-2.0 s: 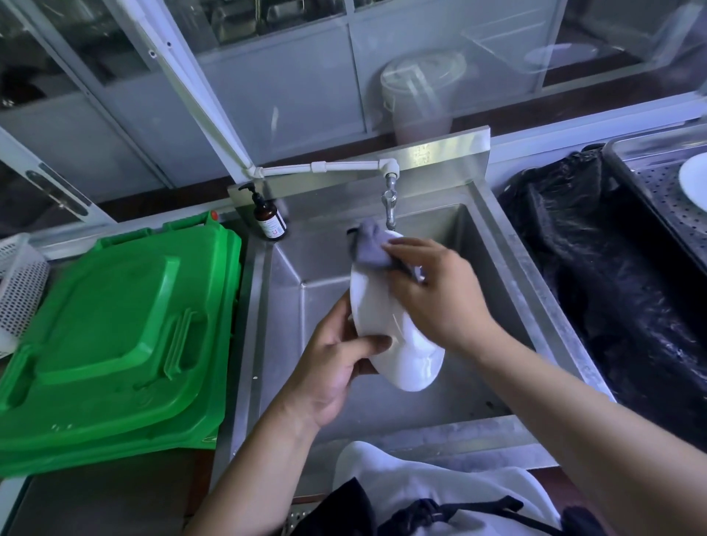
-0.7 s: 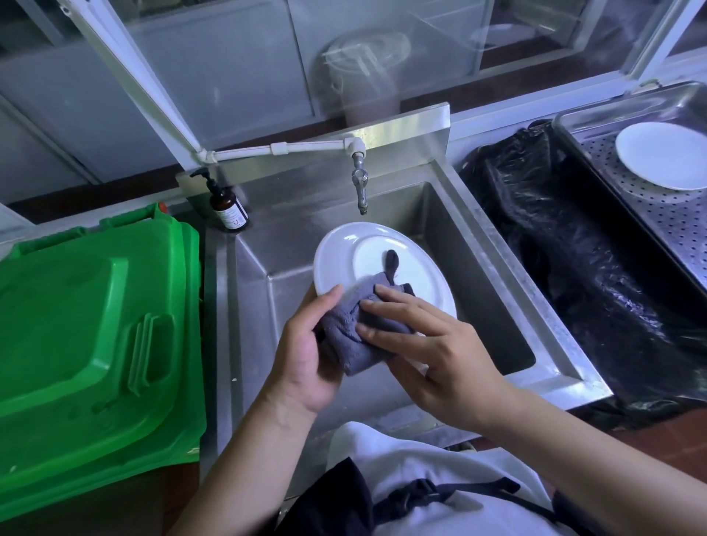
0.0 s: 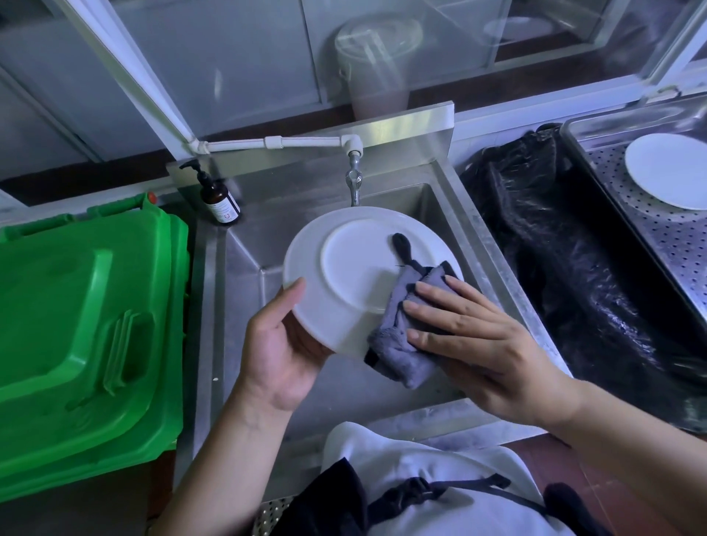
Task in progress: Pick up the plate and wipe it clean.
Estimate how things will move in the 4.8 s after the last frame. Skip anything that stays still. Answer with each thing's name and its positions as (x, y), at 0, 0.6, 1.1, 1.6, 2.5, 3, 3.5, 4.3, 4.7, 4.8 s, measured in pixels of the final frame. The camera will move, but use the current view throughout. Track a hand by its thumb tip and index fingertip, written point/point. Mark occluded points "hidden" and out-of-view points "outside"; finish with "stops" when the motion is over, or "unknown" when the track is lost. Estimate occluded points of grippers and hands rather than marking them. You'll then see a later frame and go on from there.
white round plate: (372, 283) (389, 280) (434, 312) (431, 277) (449, 225) (476, 238) (495, 239) (511, 248) (468, 263) (452, 262)
gray cleaning cloth: (411, 326) (483, 221) (411, 227) (499, 226) (545, 253) (487, 239) (592, 300) (511, 248) (529, 293) (538, 315)
left hand: (307, 285)/(330, 266) (350, 293)/(358, 262) (386, 300)/(390, 271) (353, 283)/(385, 246) (398, 265)/(419, 222) (440, 261)/(447, 220) (441, 255)/(463, 217) (466, 284)/(489, 227) (447, 286)/(426, 241) (441, 287)/(414, 248)
right hand: (440, 347)/(410, 325) (483, 235)/(474, 219) (443, 241)/(420, 218) (516, 252)/(515, 227) (559, 241)/(552, 223) (503, 277)/(481, 243) (600, 292)/(584, 274) (529, 280)/(523, 245) (539, 308)/(522, 290) (548, 313)/(536, 301)

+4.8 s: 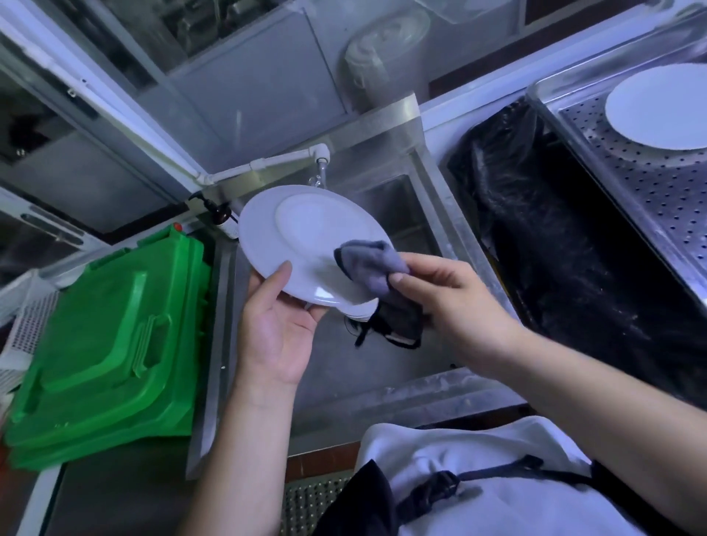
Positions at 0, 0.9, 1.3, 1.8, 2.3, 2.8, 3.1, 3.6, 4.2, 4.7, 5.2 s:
white round plate: (316, 245) (368, 296) (369, 274) (362, 289) (345, 251) (302, 208) (298, 209) (301, 208) (349, 195) (284, 164) (274, 136)
gray cleaning cloth: (381, 282) (408, 240) (448, 255) (447, 254) (395, 189) (258, 213) (293, 262) (398, 221) (273, 170) (333, 94) (346, 243)
left hand: (291, 267)/(288, 238) (314, 281)/(310, 271) (304, 321)/(293, 266) (299, 320)/(302, 255) (327, 316)/(311, 224) (270, 260)/(259, 206) (247, 246)/(238, 207) (250, 249)/(240, 198) (289, 243)/(278, 173) (242, 242)/(210, 168) (250, 229)/(211, 158)
right hand: (396, 280)/(373, 270) (410, 265)/(400, 255) (430, 267)/(417, 254) (419, 249)/(415, 240) (408, 197)/(404, 215) (274, 255)/(246, 224) (332, 290)/(284, 277) (439, 237)/(396, 228) (298, 229)/(255, 154) (344, 165)/(314, 79) (364, 272)/(323, 243)

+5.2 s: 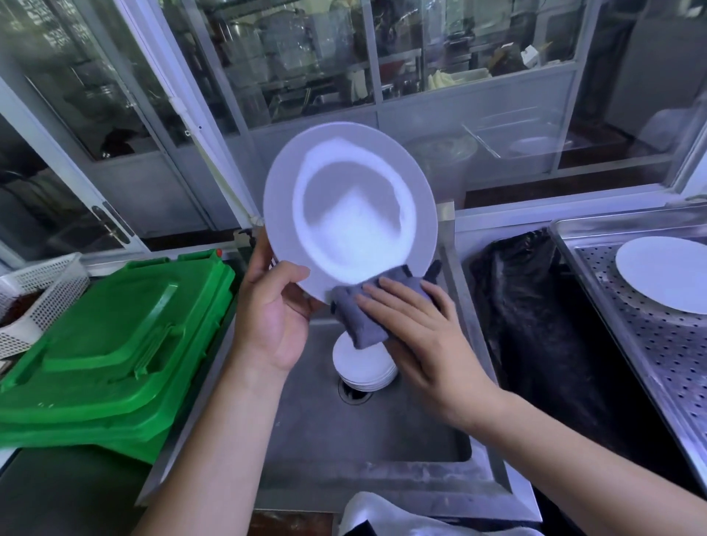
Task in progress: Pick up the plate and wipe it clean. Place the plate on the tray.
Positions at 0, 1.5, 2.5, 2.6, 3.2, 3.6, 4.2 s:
white round plate: (350, 214) (408, 364) outside outside outside outside outside
gray cleaning cloth: (376, 306) (479, 473) (472, 478) stops
left hand: (309, 275)/(301, 218) (347, 365)/(365, 329) (672, 368)/(691, 378) outside outside outside/(683, 320) (364, 411)/(339, 384)
right hand: (387, 334)/(361, 301) (455, 484)/(467, 451) outside outside outside outside (465, 418)/(458, 389)

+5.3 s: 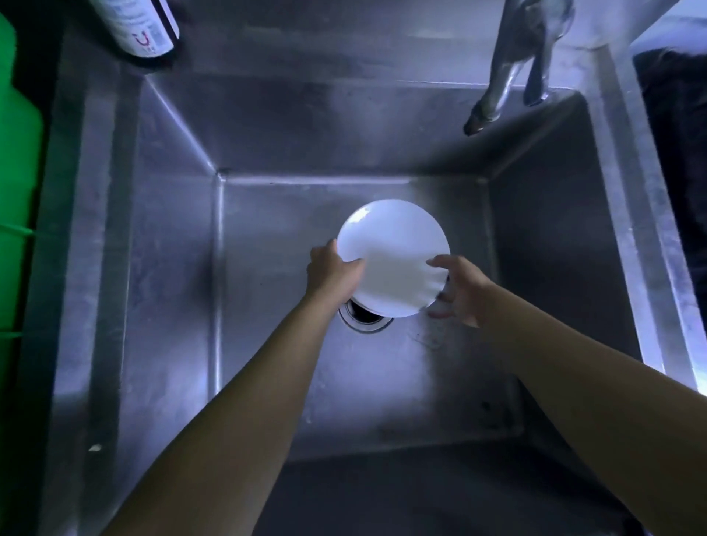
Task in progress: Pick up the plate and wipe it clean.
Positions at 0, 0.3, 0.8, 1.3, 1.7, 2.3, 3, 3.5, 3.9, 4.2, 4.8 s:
gray cleaning cloth: (655, 535) (655, 535) (655, 535) (655, 535) (655, 535) (655, 535) (663, 526) outside outside outside outside
white round plate: (392, 257) (397, 255) (502, 284) outside outside outside outside outside outside hidden outside
left hand: (358, 263)/(351, 255) (368, 258)/(359, 243) (464, 328)/(442, 268) (630, 534)/(633, 430) outside unknown
right hand: (426, 268)/(429, 265) (432, 260)/(431, 260) (596, 305)/(558, 303) outside outside outside outside/(653, 477) outside/(676, 529) outside outside outside

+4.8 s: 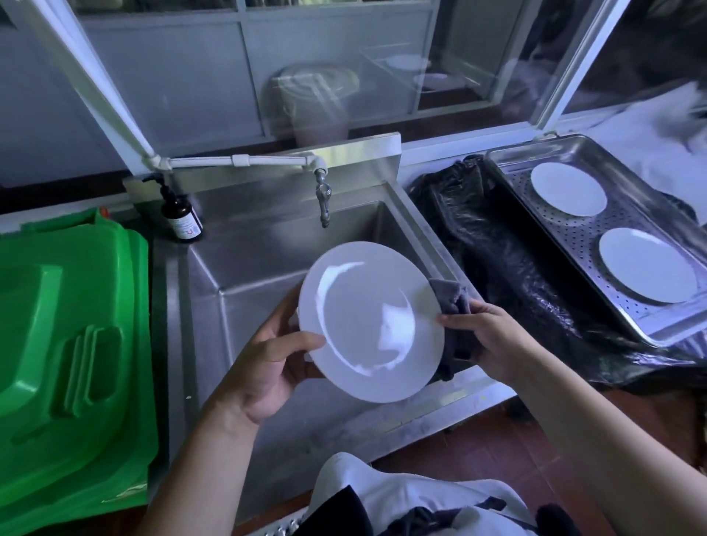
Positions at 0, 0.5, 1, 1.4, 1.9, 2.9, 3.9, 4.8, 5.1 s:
gray cleaning cloth: (454, 326) (420, 303) (323, 268) (323, 313) (358, 359) (378, 207) (360, 230) (408, 256) (402, 298)
white round plate: (371, 322) (373, 316) (350, 280) (348, 285) (346, 275) (376, 270) (371, 259) (346, 244) (358, 237)
left hand: (324, 341)/(324, 281) (350, 350)/(354, 281) (335, 318)/(324, 234) (306, 303)/(331, 282) (308, 320)/(302, 254) (335, 309)/(337, 249) (320, 294)/(325, 241) (306, 296)/(298, 226) (318, 288)/(312, 223)
right hand: (436, 325)/(431, 305) (419, 282)/(412, 286) (335, 279)/(321, 250) (333, 336)/(309, 297) (392, 376)/(349, 348) (378, 242)/(349, 208) (375, 278)/(338, 238) (397, 323)/(383, 253) (397, 329)/(381, 302)

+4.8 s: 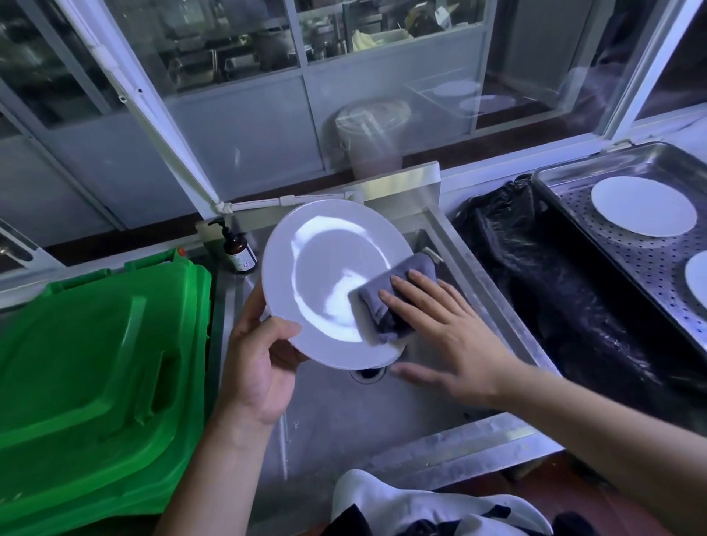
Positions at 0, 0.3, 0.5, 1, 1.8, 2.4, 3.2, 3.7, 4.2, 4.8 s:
gray cleaning cloth: (398, 296) (394, 337) (400, 344) (414, 250) (440, 405) (412, 382) (416, 334) (447, 349) (441, 349) (395, 283)
white round plate: (340, 284) (355, 277) (364, 284) (422, 327) (386, 328) (391, 354) (379, 354) (356, 350) (386, 332) (408, 309)
left hand: (301, 333)/(298, 269) (317, 325)/(312, 266) (330, 330)/(325, 273) (391, 368)/(390, 302) (346, 353)/(343, 311) (348, 363)/(361, 344) (336, 342)/(335, 338) (297, 376)/(324, 337) (367, 374)/(377, 331) (404, 344)/(407, 301)
right hand: (393, 361)/(384, 290) (397, 366)/(380, 338) (416, 348)/(399, 342) (413, 257)/(399, 234) (456, 412)/(425, 411) (419, 417)/(399, 383) (405, 354)/(401, 342) (420, 351)/(411, 337) (444, 326)/(434, 327) (415, 312)/(379, 282)

